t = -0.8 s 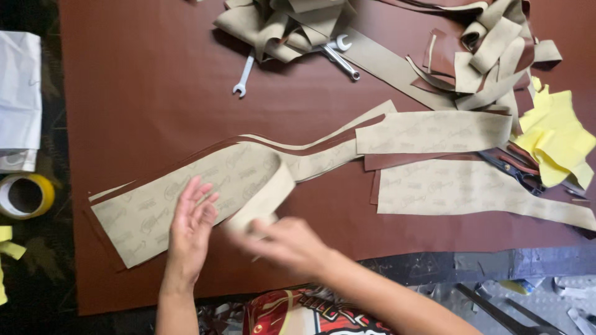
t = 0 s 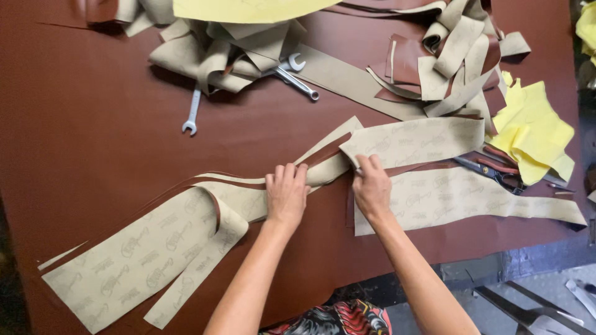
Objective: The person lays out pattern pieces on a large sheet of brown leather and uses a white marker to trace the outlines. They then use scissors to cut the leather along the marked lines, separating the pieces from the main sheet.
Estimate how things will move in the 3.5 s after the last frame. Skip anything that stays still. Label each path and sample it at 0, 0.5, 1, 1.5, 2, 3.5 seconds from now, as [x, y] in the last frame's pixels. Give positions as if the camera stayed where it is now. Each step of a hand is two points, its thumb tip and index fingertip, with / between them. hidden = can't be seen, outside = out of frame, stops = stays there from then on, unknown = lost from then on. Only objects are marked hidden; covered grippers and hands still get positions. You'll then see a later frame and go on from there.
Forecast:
bunch of long beige-backed leather strips: [191, 228] [201, 220] [210, 220] [202, 225] [186, 225] [103, 272]
short curved beige-backed leather piece: [417, 141] [438, 136] [436, 136] [437, 141] [435, 135] [435, 135]
white marker: [359, 170] [399, 167] [399, 163] [414, 171] [363, 191] [387, 207]
left hand: [309, 186]/[305, 165] [305, 189]/[308, 179] [240, 231]/[248, 224] [135, 260]/[148, 238] [265, 196]/[275, 186] [46, 278]/[70, 186]
right hand: [361, 170]/[357, 156] [387, 158]/[390, 157] [386, 156]/[387, 156] [401, 159]/[412, 151] [356, 183]/[362, 168] [375, 203]/[383, 188]

